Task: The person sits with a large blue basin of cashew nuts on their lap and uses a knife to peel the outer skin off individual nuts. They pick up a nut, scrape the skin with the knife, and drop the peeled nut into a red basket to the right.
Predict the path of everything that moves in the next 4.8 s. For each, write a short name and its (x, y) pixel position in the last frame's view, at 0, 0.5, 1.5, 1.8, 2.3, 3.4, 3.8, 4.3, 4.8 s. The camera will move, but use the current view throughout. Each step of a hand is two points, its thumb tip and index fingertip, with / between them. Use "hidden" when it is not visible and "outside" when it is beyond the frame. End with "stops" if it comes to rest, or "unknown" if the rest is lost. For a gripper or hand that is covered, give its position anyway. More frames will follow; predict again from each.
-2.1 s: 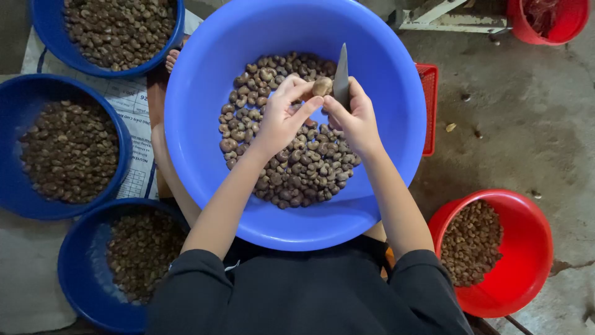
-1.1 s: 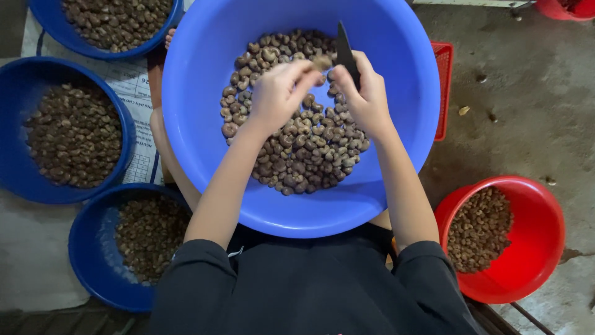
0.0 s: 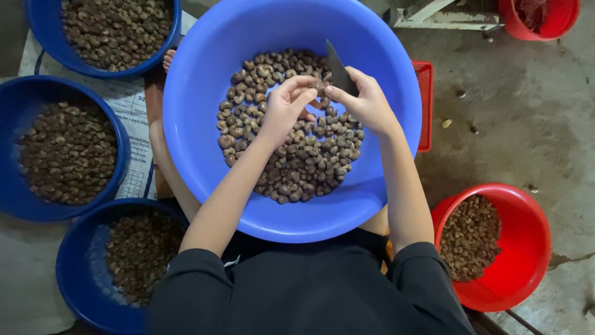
dark-bladed knife: (339, 73) (331, 67) (337, 63) (343, 71) (325, 83) (339, 78) (327, 80) (336, 77) (456, 85)
brown cashew nut: (320, 87) (302, 68) (301, 76) (320, 90) (307, 76) (317, 90) (312, 86) (321, 94) (427, 103)
left hand: (315, 90)/(317, 81) (301, 77)/(299, 65) (304, 82)/(305, 70) (320, 98)/(322, 79) (309, 85)/(310, 76) (323, 97)/(326, 79) (310, 93)/(315, 89) (321, 103)/(323, 98) (268, 106)/(268, 109)
right hand: (326, 87)/(328, 84) (340, 82)/(340, 84) (342, 78)/(341, 75) (330, 86)/(327, 79) (331, 96)/(328, 83) (330, 96)/(328, 88) (330, 91)/(329, 84) (340, 89)/(337, 86) (440, 85)/(443, 95)

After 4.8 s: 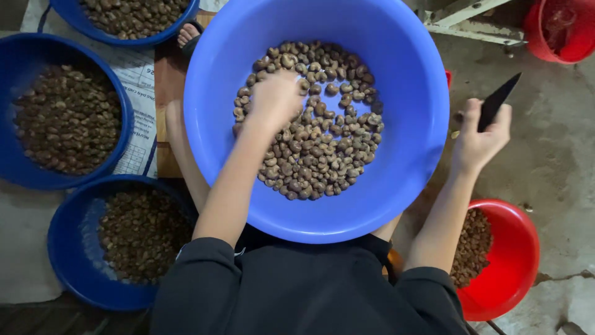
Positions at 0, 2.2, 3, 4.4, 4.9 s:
dark-bladed knife: (494, 102) hidden (339, 71) (345, 67) (374, 59)
brown cashew nut: hidden hidden (328, 58) (329, 60) (343, 77)
left hand: (291, 97)/(291, 100) (348, 118)/(351, 116) (326, 68)/(326, 53) (330, 71)/(329, 50) (340, 86)/(341, 67)

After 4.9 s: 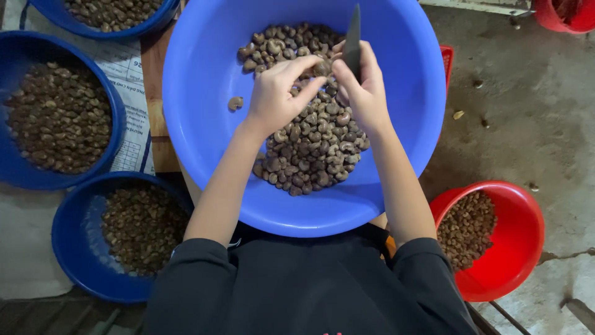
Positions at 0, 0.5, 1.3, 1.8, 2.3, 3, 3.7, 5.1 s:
dark-bladed knife: (352, 47) (337, 45) (321, 61) (330, 58) (337, 59) (504, 70) (382, 46) (348, 66)
brown cashew nut: (322, 68) (314, 59) (301, 62) (310, 61) (315, 66) (458, 92) hidden hidden
left hand: (319, 78)/(318, 57) (317, 72)/(312, 57) (304, 69)/(299, 70) (309, 69)/(309, 66) (312, 73)/(308, 85) (307, 112)/(305, 108) (302, 110)/(305, 105) (325, 74)/(320, 61)
right hand: (336, 61)/(337, 54) (332, 62)/(330, 63) (332, 73)/(330, 64) (344, 70)/(340, 58) (349, 67)/(345, 63) (469, 75)/(478, 79) (372, 51)/(377, 56) (352, 76)/(355, 74)

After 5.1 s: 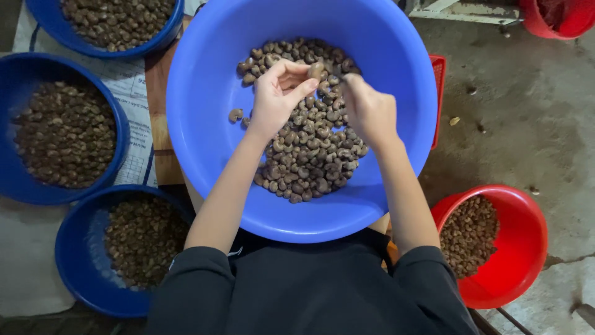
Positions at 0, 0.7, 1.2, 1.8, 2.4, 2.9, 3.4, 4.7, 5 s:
dark-bladed knife: (341, 76) (336, 74) (352, 73) (328, 83) (335, 73) (353, 72) (332, 89) (512, 99) (452, 70)
brown cashew nut: (315, 71) (313, 68) (333, 87) (309, 73) (312, 74) (327, 86) (316, 87) hidden hidden
left hand: (319, 84)/(314, 72) (308, 78)/(307, 73) (329, 97)/(328, 83) (309, 81)/(311, 70) (311, 86)/(311, 71) (328, 94)/(329, 82) (315, 91)/(314, 81) (284, 132)/(288, 139) (286, 131)/(289, 134)
right hand: (345, 86)/(348, 83) (341, 87)/(345, 88) (335, 89)/(334, 82) (338, 94)/(339, 90) (340, 90)/(345, 93) (336, 87)/(337, 84) (343, 93)/(342, 87) (484, 89)/(499, 101) (431, 72)/(438, 77)

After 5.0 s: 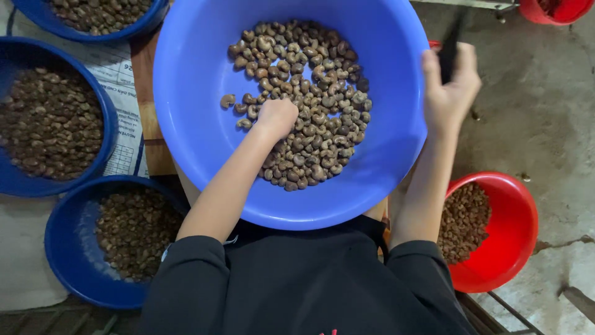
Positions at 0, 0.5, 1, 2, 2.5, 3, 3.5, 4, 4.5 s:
dark-bladed knife: (450, 48) (353, 54) (334, 61) (331, 58) (331, 58) (338, 57) (348, 61) (329, 67) (330, 69)
brown cashew nut: hidden hidden hidden (301, 61) (309, 53) (308, 70) (325, 71) (308, 51) (311, 52)
left hand: (281, 119)/(284, 123) (279, 113)/(278, 115) (300, 103)/(298, 105) (307, 68)/(302, 59) (306, 64)/(306, 61) (316, 74)/(315, 68) (326, 78)/(328, 69) (306, 60)/(306, 54) (309, 61)/(305, 53)
right hand: (429, 51)/(436, 57) (346, 61)/(352, 67) (329, 73)/(334, 73) (339, 74)/(334, 62) (340, 72)/(336, 61) (342, 70)/(337, 64) (334, 67)/(333, 59) (333, 78)/(333, 73) (336, 79)/(336, 74)

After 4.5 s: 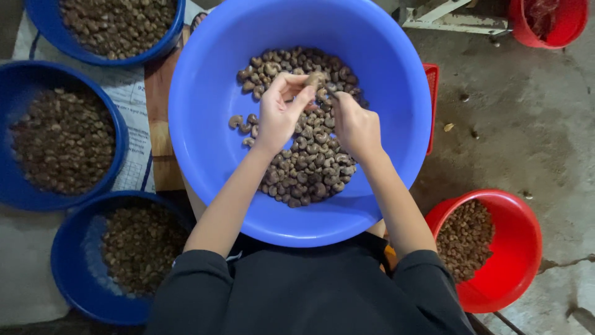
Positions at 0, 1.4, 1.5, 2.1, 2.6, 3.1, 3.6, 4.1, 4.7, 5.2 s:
dark-bladed knife: (332, 94) (357, 80) (355, 81) (334, 102) (339, 85) (354, 89) (343, 93) (481, 94) (509, 95) (407, 64)
brown cashew nut: (314, 80) (326, 95) (325, 92) (325, 92) (328, 97) (344, 115) (335, 108) (443, 109) hidden hidden
left hand: (312, 88)/(308, 81) (329, 102)/(329, 79) (329, 101)/(333, 81) (322, 105)/(323, 107) (326, 107)/(326, 120) (338, 121)/(336, 139) (332, 115)/(328, 121) (352, 163)/(349, 140) (315, 120)/(317, 94) (335, 109)/(342, 99)
right hand: (337, 103)/(337, 98) (339, 98)/(338, 95) (337, 99)/(338, 98) (339, 112)/(337, 95) (343, 98)/(354, 78) (360, 102)/(356, 84) (354, 100)/(345, 104) (465, 97)/(464, 100) (491, 94)/(486, 90) (405, 53)/(403, 57)

